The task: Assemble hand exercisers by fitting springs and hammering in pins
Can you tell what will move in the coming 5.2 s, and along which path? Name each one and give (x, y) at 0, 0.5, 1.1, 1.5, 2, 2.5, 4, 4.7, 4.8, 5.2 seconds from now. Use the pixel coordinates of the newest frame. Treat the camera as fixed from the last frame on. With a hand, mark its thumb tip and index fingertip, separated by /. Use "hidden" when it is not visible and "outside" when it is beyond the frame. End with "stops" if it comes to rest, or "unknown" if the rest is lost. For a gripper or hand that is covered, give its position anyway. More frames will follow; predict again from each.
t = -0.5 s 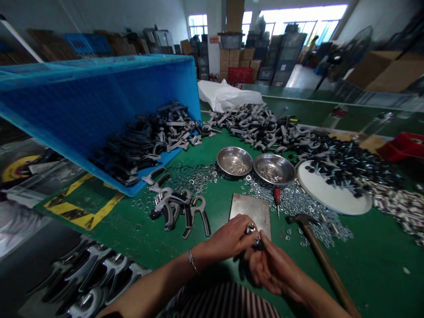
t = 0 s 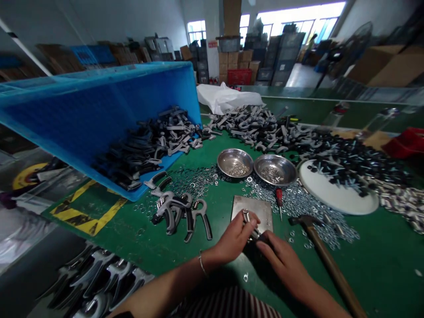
short gray-black exerciser handle: (251, 231) (253, 235) (252, 218) (251, 210) (251, 210) (251, 210) (249, 217) (253, 213) (253, 213) (269, 215)
long curved gray-black exerciser handle: hidden hidden hidden hidden hidden hidden hidden (273, 141) (273, 141) (247, 136)
wooden-handled claw hammer: (323, 250) (323, 250) (323, 250) (323, 250) (322, 244) (312, 252) (290, 222) (298, 232) stops
black-knobbed adjustment screw: (262, 239) (259, 232) (256, 224) (255, 219) (255, 219) (255, 219) (253, 229) hidden hidden hidden
steel coil spring: (246, 216) (254, 232) (266, 215) (262, 209) (262, 209) (262, 209) (259, 216) (264, 215) (265, 214) (285, 211)
left hand: (254, 222)/(258, 224) (260, 235)/(261, 234) (266, 222)/(264, 220) (275, 176)/(272, 175) (280, 173)/(280, 170) (253, 200)/(251, 201) (258, 233)/(247, 197) (264, 149)/(268, 150) (262, 148)/(266, 148) (248, 136)/(246, 133)
right hand: (260, 242)/(261, 252) (261, 240)/(259, 255) (268, 238)/(258, 256) (312, 247)/(300, 255) (329, 256)/(327, 256) (311, 254)/(308, 264) (293, 223)/(289, 225) unknown

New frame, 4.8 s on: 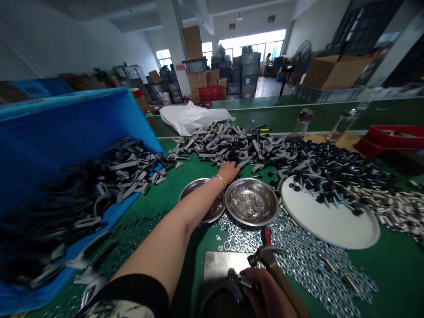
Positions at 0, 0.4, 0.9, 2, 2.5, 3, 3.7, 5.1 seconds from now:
short gray-black exerciser handle: (231, 284) (250, 294) outside outside (222, 311) (222, 311) (222, 311) (231, 309)
long curved gray-black exerciser handle: (242, 164) (200, 175) outside (241, 288) (222, 281) (222, 281) (222, 281) (231, 279)
wooden-handled claw hammer: (282, 281) (282, 281) (282, 281) (282, 281) (282, 281) (282, 281) (282, 281) outside
steel coil spring: (246, 283) (272, 279) outside (246, 297) (243, 291) (243, 291) (243, 291) hidden
left hand: (235, 172)/(239, 170) (203, 174)/(201, 169) outside outside/(238, 297) (253, 209)/(252, 204) unknown
right hand: (252, 285)/(248, 278) (270, 303)/(266, 284) outside (255, 301)/(250, 285) (253, 207)/(256, 206) (259, 231)/(256, 230) (250, 285)/(253, 292) outside

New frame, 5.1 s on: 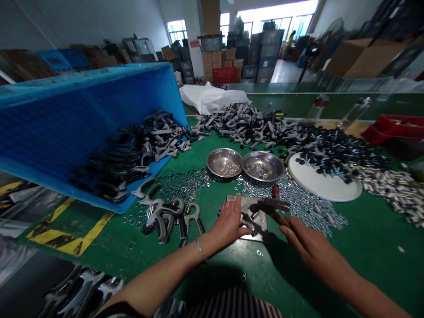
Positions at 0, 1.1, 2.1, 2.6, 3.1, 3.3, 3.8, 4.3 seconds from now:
long curved gray-black exerciser handle: (247, 208) (257, 219) (258, 226) stops
wooden-handled claw hammer: (286, 223) hidden (315, 239) stops
red-handled screwdriver: (276, 193) (287, 194) (261, 186) (286, 187) hidden hidden hidden (279, 195)
left hand: (250, 230)/(242, 196) (248, 227)/(244, 211) (249, 227)/(245, 212) (241, 216)/(239, 202) (228, 168)/(226, 163) (223, 167)/(222, 168) (223, 164)/(224, 166) (247, 214)/(246, 215)
right hand: (279, 229)/(279, 233) (275, 195)/(275, 199) (258, 184)/(256, 196) (288, 188)/(296, 193) (229, 170)/(232, 170) (227, 171)/(229, 168) (232, 164)/(232, 166) (273, 228)/(273, 230)

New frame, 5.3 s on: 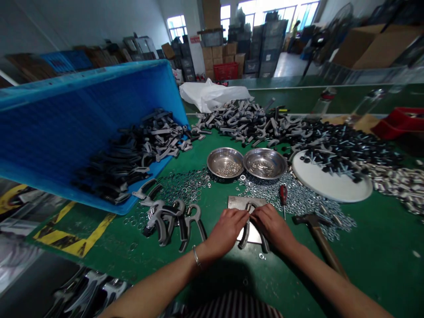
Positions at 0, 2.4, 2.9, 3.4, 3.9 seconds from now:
wooden-handled claw hammer: (325, 247) (282, 225) (289, 233) (286, 234) (293, 228)
left hand: (244, 226)/(252, 215) (226, 169)/(226, 170) (245, 200)/(246, 198) (247, 198)/(245, 201) (248, 204)/(244, 197)
right hand: (253, 217)/(251, 218) (285, 236)/(287, 248) (288, 240)/(284, 247) (285, 240)/(283, 248) (290, 234)/(286, 240)

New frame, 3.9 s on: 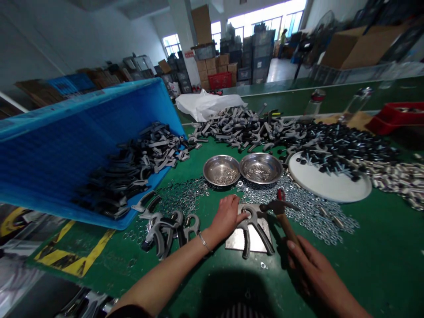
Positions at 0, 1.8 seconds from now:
short gray-black exerciser handle: (246, 232) (138, 250)
long curved gray-black exerciser handle: (260, 230) (144, 239)
bunch of assembled hand exercisers: (170, 231) (124, 267)
left hand: (245, 211)/(241, 204) (132, 255)/(144, 252)
right hand: (288, 240)/(286, 246) (146, 229)/(155, 222)

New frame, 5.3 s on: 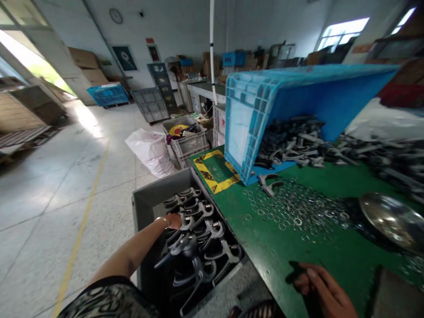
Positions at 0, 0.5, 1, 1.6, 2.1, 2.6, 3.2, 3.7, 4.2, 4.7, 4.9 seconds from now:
short gray-black exerciser handle: (267, 179) (267, 179) (278, 169) (374, 262) (381, 268) (362, 284) outside outside outside outside outside
left hand: (189, 226)/(189, 221) (231, 206)/(238, 205) (301, 185)/(298, 178) (410, 274)/outside (414, 271)/(414, 276) outside/(422, 308) outside outside outside outside outside

